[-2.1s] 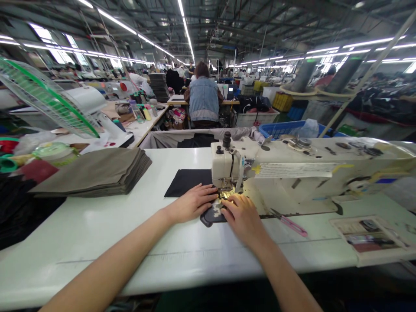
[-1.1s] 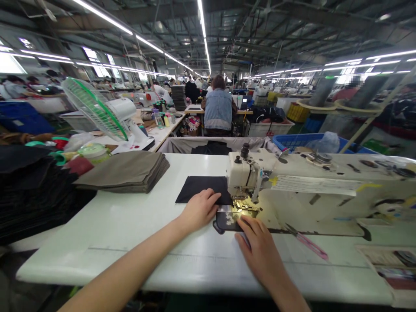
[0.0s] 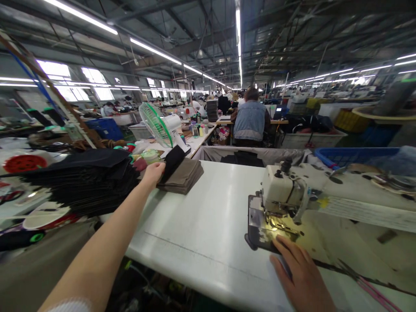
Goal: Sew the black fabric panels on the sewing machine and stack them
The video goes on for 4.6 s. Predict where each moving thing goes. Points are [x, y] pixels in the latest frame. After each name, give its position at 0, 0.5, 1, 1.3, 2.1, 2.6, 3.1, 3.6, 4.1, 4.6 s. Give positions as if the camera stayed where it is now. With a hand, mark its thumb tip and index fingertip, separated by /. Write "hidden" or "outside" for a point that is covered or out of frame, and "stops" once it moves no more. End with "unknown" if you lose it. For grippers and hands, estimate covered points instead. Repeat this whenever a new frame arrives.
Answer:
black fabric panel with olive reverse: [172, 161] [244, 235] [246, 234] [250, 249] [248, 248] [249, 248] [245, 249] [244, 250] [250, 253] [246, 232]
left hand: [174, 166]/[173, 169] [234, 286]/[239, 297] [226, 213]/[222, 218] [230, 228]/[217, 233] [221, 227]/[216, 231] [222, 226]/[218, 229] [218, 225]/[217, 230] [223, 230]/[232, 226] [248, 259]/[249, 231] [262, 247]/[268, 223]
right hand: [273, 256]/[272, 240] [275, 311]/[255, 269] [271, 233]/[268, 234] [275, 240]/[278, 228] [271, 247]/[266, 241] [272, 245]/[266, 240] [272, 248]/[267, 244] [271, 248]/[257, 239] [273, 263]/[266, 245] [272, 242]/[265, 227]

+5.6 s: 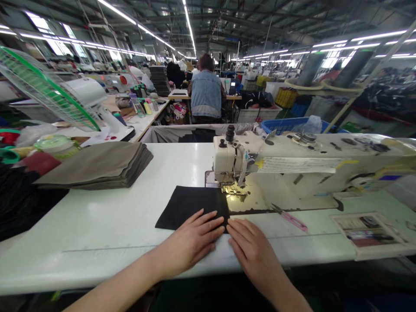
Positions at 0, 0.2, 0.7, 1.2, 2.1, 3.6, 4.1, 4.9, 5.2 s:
black fabric panel with olive reverse: [196, 206] [195, 197] [193, 178] [193, 177] [173, 169] [201, 209] [195, 207] [193, 178] [193, 177]
left hand: [214, 246]/[228, 230] [213, 232]/[225, 218] [212, 201]/[221, 192] [213, 200]/[220, 190] [168, 173]/[169, 161] [216, 215]/[223, 194] [216, 242]/[227, 230] [215, 198]/[222, 191] [214, 198]/[222, 191]
right hand: [232, 238]/[224, 226] [229, 224]/[222, 216] [224, 204]/[220, 199] [227, 214]/[222, 204] [235, 218]/[231, 212] [226, 210]/[219, 202] [232, 238]/[224, 227] [225, 201]/[223, 198] [228, 210]/[225, 202]

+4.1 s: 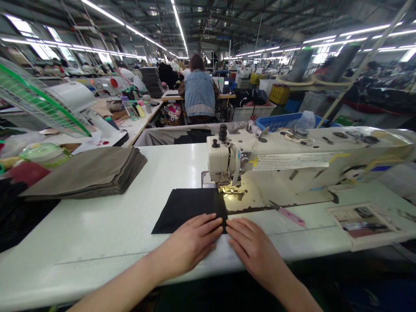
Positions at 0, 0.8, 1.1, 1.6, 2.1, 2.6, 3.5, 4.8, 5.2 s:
black fabric panel with olive reverse: [192, 209] [189, 180] [189, 179] [185, 183] hidden hidden hidden hidden hidden
black fabric panel with olive reverse: [86, 170] [86, 170] [86, 170] [86, 170] [86, 170] [80, 173] [76, 174] [197, 241] [201, 221]
left hand: [215, 244]/[226, 231] [212, 199]/[219, 192] [212, 199]/[219, 191] [205, 202]/[211, 193] [142, 178]/[149, 176] [114, 177]/[107, 183] [109, 189]/[98, 188] [176, 228]/[176, 241] [181, 218]/[170, 224]
right hand: [231, 239]/[222, 228] [223, 201]/[220, 198] [226, 210]/[222, 202] [227, 213]/[222, 204] [226, 220]/[224, 208] [226, 222]/[225, 209] [226, 222]/[225, 209] [236, 242]/[226, 242] [227, 219]/[227, 197]

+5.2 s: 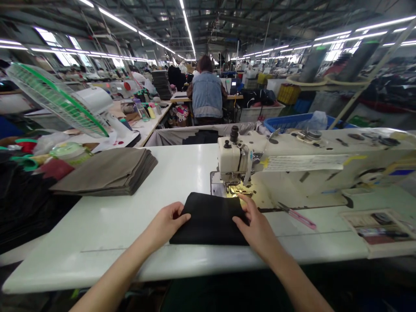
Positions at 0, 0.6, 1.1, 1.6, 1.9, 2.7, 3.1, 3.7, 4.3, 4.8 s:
black fabric panel with olive reverse: [211, 218] [212, 226] [212, 226] [213, 225] [210, 227] [211, 231] [210, 231] [202, 211] [202, 206] [202, 197]
left hand: [192, 214]/[182, 220] [192, 216]/[187, 221] [192, 216]/[188, 220] [192, 216]/[188, 220] [189, 208]/[184, 217] [195, 220]/[207, 212] [213, 228]/[215, 208] [224, 219]/[227, 197] [223, 217]/[228, 196] [222, 235]/[233, 219]
right hand: [236, 217]/[236, 197] [237, 219]/[231, 214] [235, 218]/[231, 214] [236, 217]/[231, 213] [234, 215]/[231, 216] [233, 218]/[219, 211] [234, 229]/[228, 215] [230, 213]/[225, 201] [229, 213]/[226, 202] [236, 226]/[230, 216]

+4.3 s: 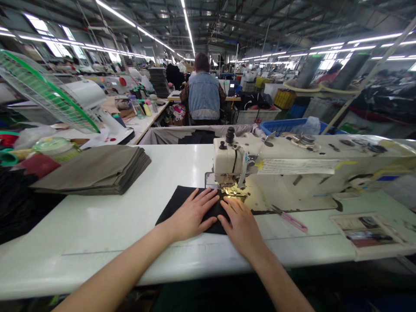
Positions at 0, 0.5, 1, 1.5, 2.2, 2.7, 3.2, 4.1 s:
black fabric panel with olive reverse: [195, 208] [195, 199] [193, 179] [193, 178] [177, 171] [196, 216] [196, 215] [197, 210]
left hand: [216, 219]/[222, 197] [214, 238]/[226, 221] [213, 204]/[221, 194] [214, 200]/[219, 187] [171, 176]/[172, 164] [189, 231]/[203, 214] [217, 219]/[222, 201] [215, 218]/[222, 201]
right hand: [222, 216]/[220, 203] [229, 228]/[223, 218] [224, 204]/[222, 199] [229, 215]/[226, 207] [234, 223]/[232, 215] [215, 218]/[209, 207] [226, 215]/[220, 205] [227, 215]/[221, 207]

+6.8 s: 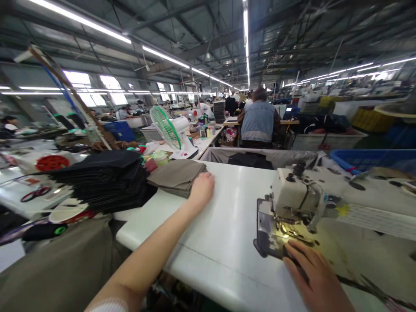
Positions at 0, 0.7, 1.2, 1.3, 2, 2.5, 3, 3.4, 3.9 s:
black fabric panel with olive reverse: [177, 172] [177, 172] [223, 207] [242, 229] [269, 245] [272, 258] [269, 261] [270, 260] [265, 262]
left hand: [214, 185]/[214, 182] [188, 185]/[183, 186] [239, 240]/[241, 246] [257, 287]/[263, 291] [251, 223]/[245, 228] [250, 236]/[244, 241] [246, 234]/[239, 238] [247, 234]/[240, 238] [236, 226]/[233, 232]
right hand: [287, 263]/[285, 246] [286, 265]/[286, 247] [267, 276]/[262, 247] [261, 299]/[252, 255] [295, 247]/[291, 236] [303, 264]/[294, 257] [300, 262]/[292, 257] [300, 262]/[292, 257] [300, 263]/[293, 261]

